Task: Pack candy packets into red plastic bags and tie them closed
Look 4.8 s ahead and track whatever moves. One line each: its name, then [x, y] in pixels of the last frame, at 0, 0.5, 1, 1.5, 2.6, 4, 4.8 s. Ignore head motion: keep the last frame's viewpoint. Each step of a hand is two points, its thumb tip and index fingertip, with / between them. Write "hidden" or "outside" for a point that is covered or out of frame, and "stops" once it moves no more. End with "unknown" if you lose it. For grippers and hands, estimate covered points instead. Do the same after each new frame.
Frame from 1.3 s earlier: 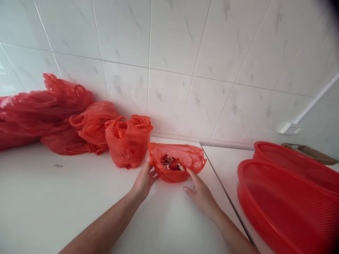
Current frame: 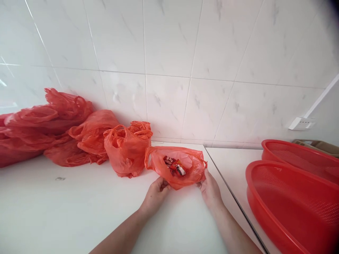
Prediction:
red plastic bag with candy packets: [176, 167] [176, 167] [179, 162] [182, 156] [189, 192] [184, 201] [187, 199]
left hand: [170, 187]/[172, 184] [170, 184]/[173, 173] [166, 167]/[160, 160] [154, 128]/[153, 133] [178, 156]/[183, 156] [177, 157]/[176, 162] [181, 174]/[179, 177]
right hand: [205, 169]/[198, 169] [205, 168]/[197, 170] [199, 169]/[204, 164] [210, 141]/[209, 145] [219, 140]/[211, 140] [193, 157]/[179, 160] [193, 156]/[188, 154]

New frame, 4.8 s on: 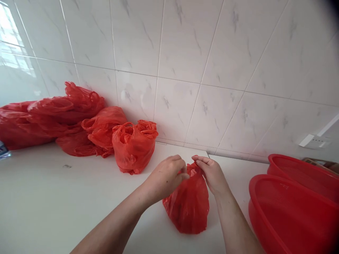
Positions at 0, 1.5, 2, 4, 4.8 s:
red plastic bag with candy packets: [188, 202] [188, 202] [173, 201] [172, 204] hidden
left hand: [184, 176]/[182, 179] [184, 194]/[178, 201] [173, 169]/[172, 175] [163, 200]/[171, 191] unknown
right hand: [197, 161]/[192, 158] [191, 172]/[192, 171] [180, 178]/[174, 170] [191, 168]/[185, 171] [185, 174]/[184, 175]

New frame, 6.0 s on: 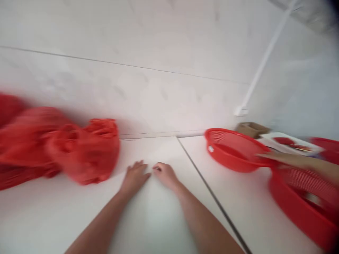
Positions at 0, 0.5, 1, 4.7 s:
left hand: [147, 174]/[147, 165] [85, 114]/[90, 111] [103, 124]/[101, 122] [122, 138]/[122, 137]
right hand: [154, 170]/[151, 169] [153, 170]/[151, 172] [153, 168]/[152, 171] [176, 161]/[177, 159]

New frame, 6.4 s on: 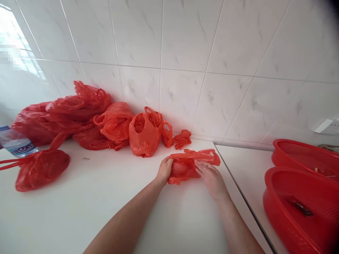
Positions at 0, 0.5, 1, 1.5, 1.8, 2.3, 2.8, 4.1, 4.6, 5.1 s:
open red plastic bag: [190, 165] [184, 162] [178, 177] [183, 180] [182, 168] [184, 175] [190, 178] [188, 178] [189, 176] [190, 180]
left hand: [176, 158]/[179, 159] [158, 148]/[157, 145] [181, 173]/[184, 168] [168, 156]/[164, 159] [156, 151]/[152, 154] [167, 174]/[177, 167] [174, 178]/[183, 174] [167, 163]/[172, 158] [167, 160]/[164, 150] [174, 163]/[183, 161]
right hand: [203, 166]/[199, 165] [192, 164]/[190, 161] [192, 179]/[184, 176] [188, 172]/[188, 166] [195, 179]/[192, 174] [194, 175]/[196, 185] [198, 173]/[198, 167] [207, 169]/[204, 174] [187, 181]/[182, 173] [195, 169]/[193, 172]

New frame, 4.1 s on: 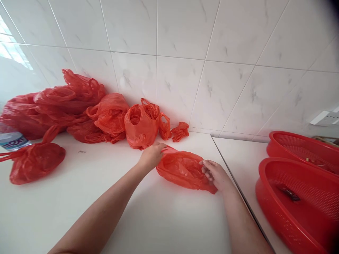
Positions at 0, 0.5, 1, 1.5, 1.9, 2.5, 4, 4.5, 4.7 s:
open red plastic bag: [185, 169] [185, 167] [186, 171] [186, 159] [186, 162] [184, 162] [184, 160] [186, 162] [187, 163]
left hand: [164, 155]/[168, 150] [164, 152]/[161, 142] [170, 155]/[179, 153] [167, 151]/[169, 139] [167, 147]/[166, 150] [158, 143]/[156, 141] [169, 170]/[175, 175] [168, 176]/[173, 182] [171, 179]/[175, 181]
right hand: [203, 160]/[200, 165] [183, 172]/[179, 165] [192, 161]/[189, 163] [211, 155]/[218, 146] [208, 157]/[215, 152] [213, 159]/[210, 156] [189, 168]/[188, 166] [188, 154]/[186, 148] [187, 153]/[185, 150]

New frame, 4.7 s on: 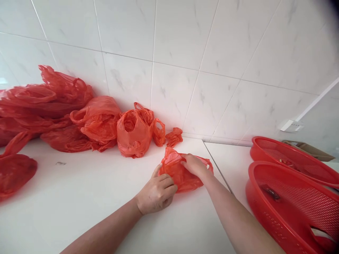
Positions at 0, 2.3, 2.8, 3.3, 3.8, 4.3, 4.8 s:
open red plastic bag: [184, 171] [188, 165] stops
right hand: [183, 159]/[181, 157] [278, 235]/[250, 187] [263, 212]/[256, 207] [259, 173]/[255, 169] [194, 172]/[185, 153] unknown

